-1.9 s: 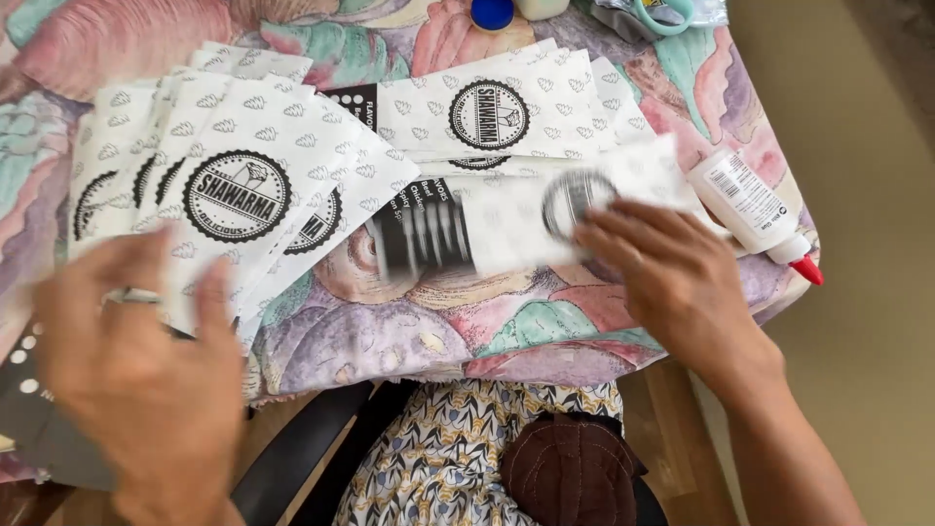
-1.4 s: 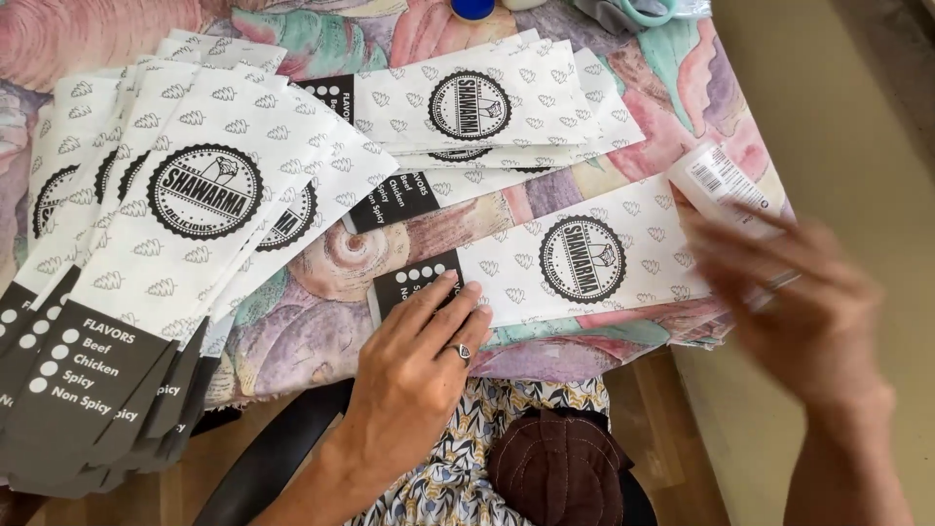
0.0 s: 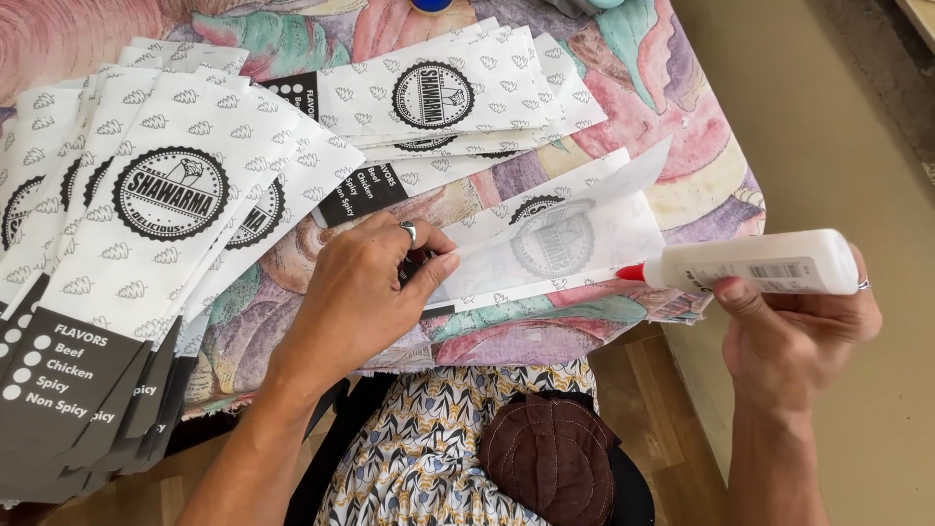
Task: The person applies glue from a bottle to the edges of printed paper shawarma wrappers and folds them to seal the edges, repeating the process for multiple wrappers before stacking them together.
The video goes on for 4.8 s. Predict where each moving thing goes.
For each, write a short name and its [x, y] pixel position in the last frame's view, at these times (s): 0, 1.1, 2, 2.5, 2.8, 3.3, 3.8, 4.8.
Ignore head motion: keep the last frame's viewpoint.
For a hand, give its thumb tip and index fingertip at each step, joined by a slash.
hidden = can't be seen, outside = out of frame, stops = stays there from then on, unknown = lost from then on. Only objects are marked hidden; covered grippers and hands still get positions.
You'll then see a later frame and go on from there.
white glue bottle with red tip: [748, 264] [540, 301] [686, 184] [691, 192] stops
left hand: [452, 266]/[444, 256] [441, 241]/[442, 206] [433, 324]/[416, 325] [423, 329]/[409, 336] [432, 311]/[402, 342] [452, 334]/[453, 297] [532, 265]/[510, 201] [518, 354]/[482, 263]
right hand: [724, 287]/[781, 263] [528, 326]/[549, 301] [703, 169]/[729, 140] [624, 286]/[621, 279] [622, 278]/[620, 276] [537, 290]/[515, 231] [555, 299]/[545, 179] [580, 263]/[569, 174]

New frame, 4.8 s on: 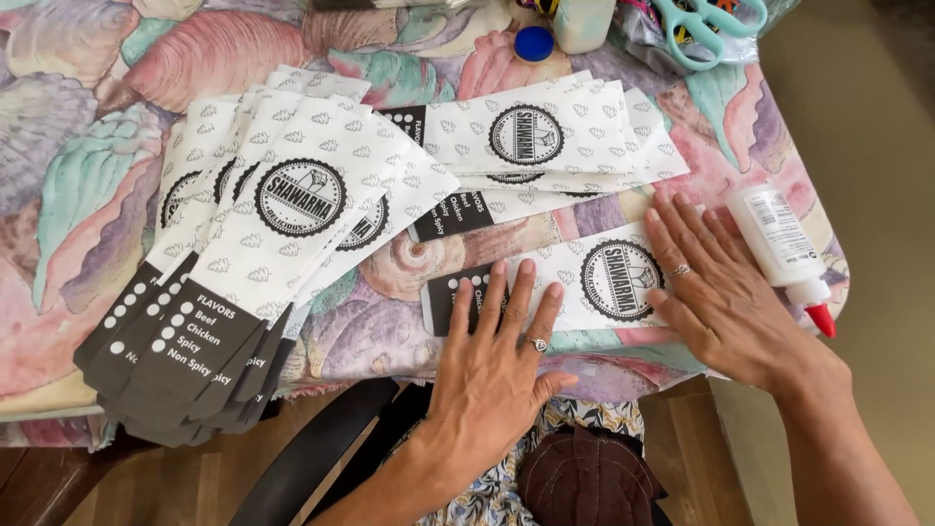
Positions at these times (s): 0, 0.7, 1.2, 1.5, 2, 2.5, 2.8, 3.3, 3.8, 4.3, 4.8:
white glue bottle with red tip: [780, 245] [780, 245] [780, 245] [774, 235] [892, 303] [861, 304] [853, 310] [635, 314] [810, 244] [799, 241] [799, 241]
printed paper shawarma wrapper: [577, 285] [347, 211] [278, 208] stops
printed paper shawarma wrapper: [489, 136] [489, 136] [570, 262] [575, 265] [580, 267] [583, 270] [583, 269] [581, 263] [579, 271] [581, 271] [586, 266]
left hand: [579, 373]/[557, 282] [212, 266]/[206, 257] [386, 265]/[372, 283] [533, 320]/[538, 282] [533, 269]/[507, 290] [532, 259]/[502, 270] [530, 254]/[521, 260] [526, 249]/[521, 261] [538, 312]/[553, 270] [550, 349]/[562, 296] [519, 361]/[515, 277]
right hand: [652, 293]/[649, 210] [584, 169]/[559, 142] [668, 313]/[643, 280] [777, 267]/[825, 214] [883, 307]/[923, 284] [844, 321]/[933, 299] [844, 325]/[923, 308] [621, 330]/[654, 318] [857, 245]/[879, 228] [715, 281]/[716, 279] [634, 353]/[649, 282]

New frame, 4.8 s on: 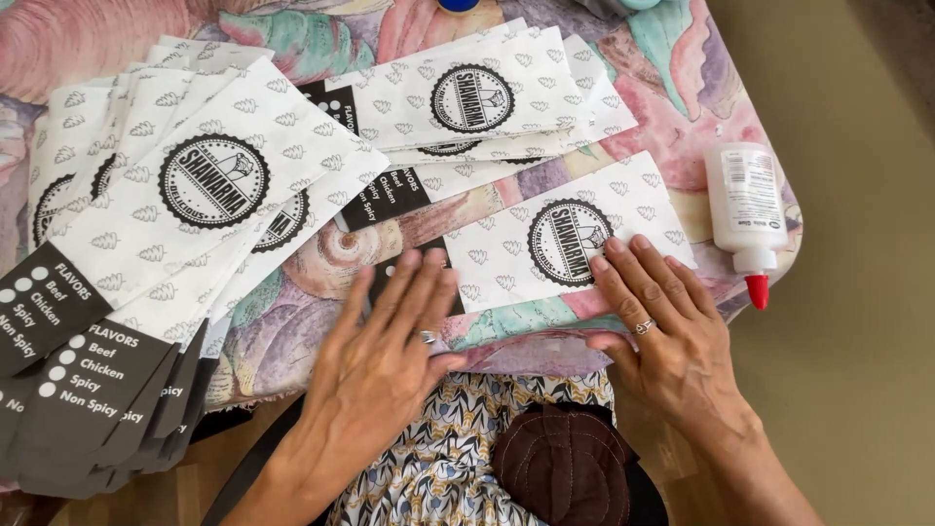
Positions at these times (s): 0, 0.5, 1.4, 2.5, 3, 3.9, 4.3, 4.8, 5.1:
white glue bottle with red tip: [747, 210] [747, 210] [747, 210] [878, 255] [853, 271] [574, 309] [750, 233] [743, 181] [748, 190]
printed paper shawarma wrapper: [526, 251] [527, 255] [165, 254] [149, 253] stops
printed paper shawarma wrapper: [431, 104] [431, 104] [458, 123] [542, 262] stops
left hand: [468, 359]/[452, 271] [500, 369]/[490, 299] [70, 283]/[21, 252] [479, 287]/[459, 312] [482, 260]/[446, 288] [480, 244]/[451, 272] [490, 273]/[478, 285] [525, 343]/[542, 283] [529, 340]/[544, 276]
right hand: [587, 337]/[596, 260] [594, 351]/[621, 268] [512, 166]/[474, 141] [912, 260]/outside [844, 271]/[869, 281] [561, 329]/[588, 310] [740, 250]/[786, 211] [752, 185]/[772, 178] [589, 329]/[592, 285]

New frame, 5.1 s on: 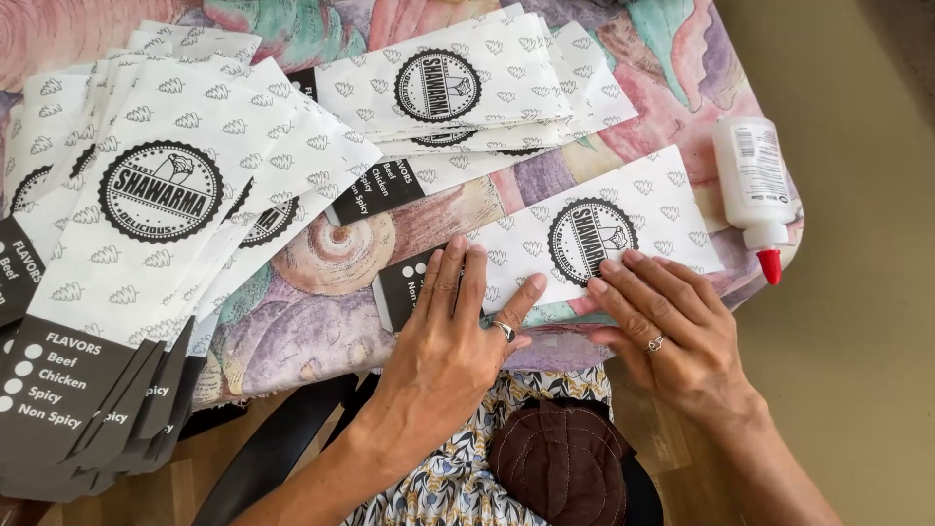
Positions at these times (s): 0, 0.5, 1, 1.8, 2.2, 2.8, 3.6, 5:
white glue bottle with red tip: [754, 184] [754, 184] [754, 184] [754, 184] [754, 184] [754, 184] [754, 184] [843, 254]
printed paper shawarma wrapper: [545, 254] [554, 251] [554, 252] [500, 272] [504, 273] [509, 273] [125, 264] [144, 254]
printed paper shawarma wrapper: [396, 92] [396, 92] [396, 92] [396, 92] [396, 92] [396, 92] [513, 254] [536, 246]
left hand: [528, 340]/[545, 275] [506, 351]/[525, 269] [572, 380]/[581, 291] [481, 382]/[461, 297] [593, 351]/[520, 235] [520, 358]/[465, 256] [114, 255]/[45, 215] [473, 245]/[448, 269]
right hand: [591, 329]/[594, 284] [606, 313]/[631, 269] [631, 311]/[683, 257] [664, 189]/[642, 149] [562, 282]/[561, 201] [581, 229]/[583, 148] [638, 299]/[578, 280] [828, 267]/[871, 247]

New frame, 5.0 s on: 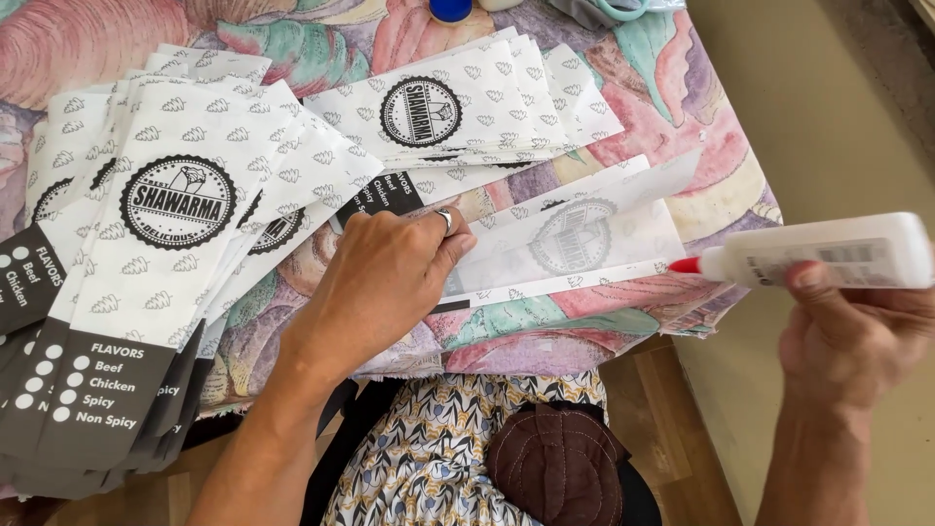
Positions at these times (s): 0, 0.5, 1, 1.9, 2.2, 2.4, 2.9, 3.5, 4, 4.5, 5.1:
white glue bottle with red tip: [818, 256] [786, 265] [492, 294] [737, 192] [737, 192] [737, 192] [737, 192] [737, 192] [737, 192] [792, 186] [792, 263]
printed paper shawarma wrapper: [529, 248] [525, 249] [526, 242] [525, 241] [527, 245] [527, 248] [522, 255] [166, 256] [192, 263] stops
printed paper shawarma wrapper: [389, 118] [389, 118] [389, 118] [389, 118] [389, 118] [389, 118] [389, 118] [394, 121] [527, 242] [534, 247] [539, 245]
left hand: [469, 248]/[445, 271] [472, 238]/[437, 265] [469, 233]/[456, 244] [452, 314]/[489, 289] [452, 359]/[445, 274] [423, 378]/[364, 282] [483, 345]/[493, 306] [88, 278]/[45, 303] [465, 316]/[492, 296] [500, 293]/[490, 283] [497, 247]/[473, 251]
right hand: [804, 267]/[844, 248] [771, 278]/[818, 269] [471, 321]/[506, 325] [546, 327]/[554, 284] [626, 311]/[657, 241] [620, 313]/[658, 239] [636, 303]/[698, 252] [457, 171]/[440, 118] [626, 299]/[602, 278] [765, 224]/[789, 181] [771, 282]/[840, 266]

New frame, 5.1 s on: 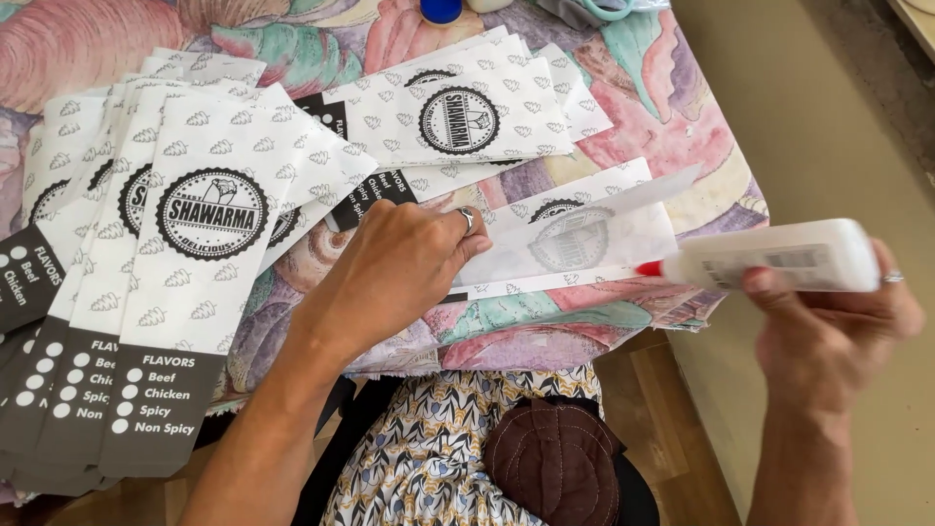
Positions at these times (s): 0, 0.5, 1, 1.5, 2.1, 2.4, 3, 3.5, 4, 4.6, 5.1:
white glue bottle with red tip: [771, 260] [751, 270] [593, 285] [712, 227] [703, 198] [703, 198] [703, 198] [703, 198] [703, 198] [702, 207] [847, 208]
printed paper shawarma wrapper: [526, 247] [526, 248] [527, 241] [526, 246] [523, 249] [526, 251] [526, 255] [259, 261] [167, 270] stops
printed paper shawarma wrapper: [421, 124] [421, 124] [421, 124] [421, 124] [421, 124] [421, 124] [421, 124] [421, 124] [506, 236] [530, 260] [525, 253]
left hand: [484, 250]/[460, 253] [483, 249]/[468, 253] [486, 232]/[457, 244] [489, 265]/[468, 268] [513, 352]/[518, 274] [470, 355]/[465, 278] [469, 349]/[500, 297] [172, 294]/[106, 272] [248, 281]/[237, 259] [488, 311]/[491, 286] [484, 276]/[469, 285]
right hand: [752, 279]/[817, 262] [736, 288]/[783, 284] [583, 303]/[608, 281] [721, 241]/[741, 216] [656, 246]/[648, 223] [603, 328]/[641, 253] [630, 324]/[679, 248] [526, 177]/[521, 147] [626, 279]/[557, 262] [743, 221]/[741, 215] [802, 228]/[829, 231]

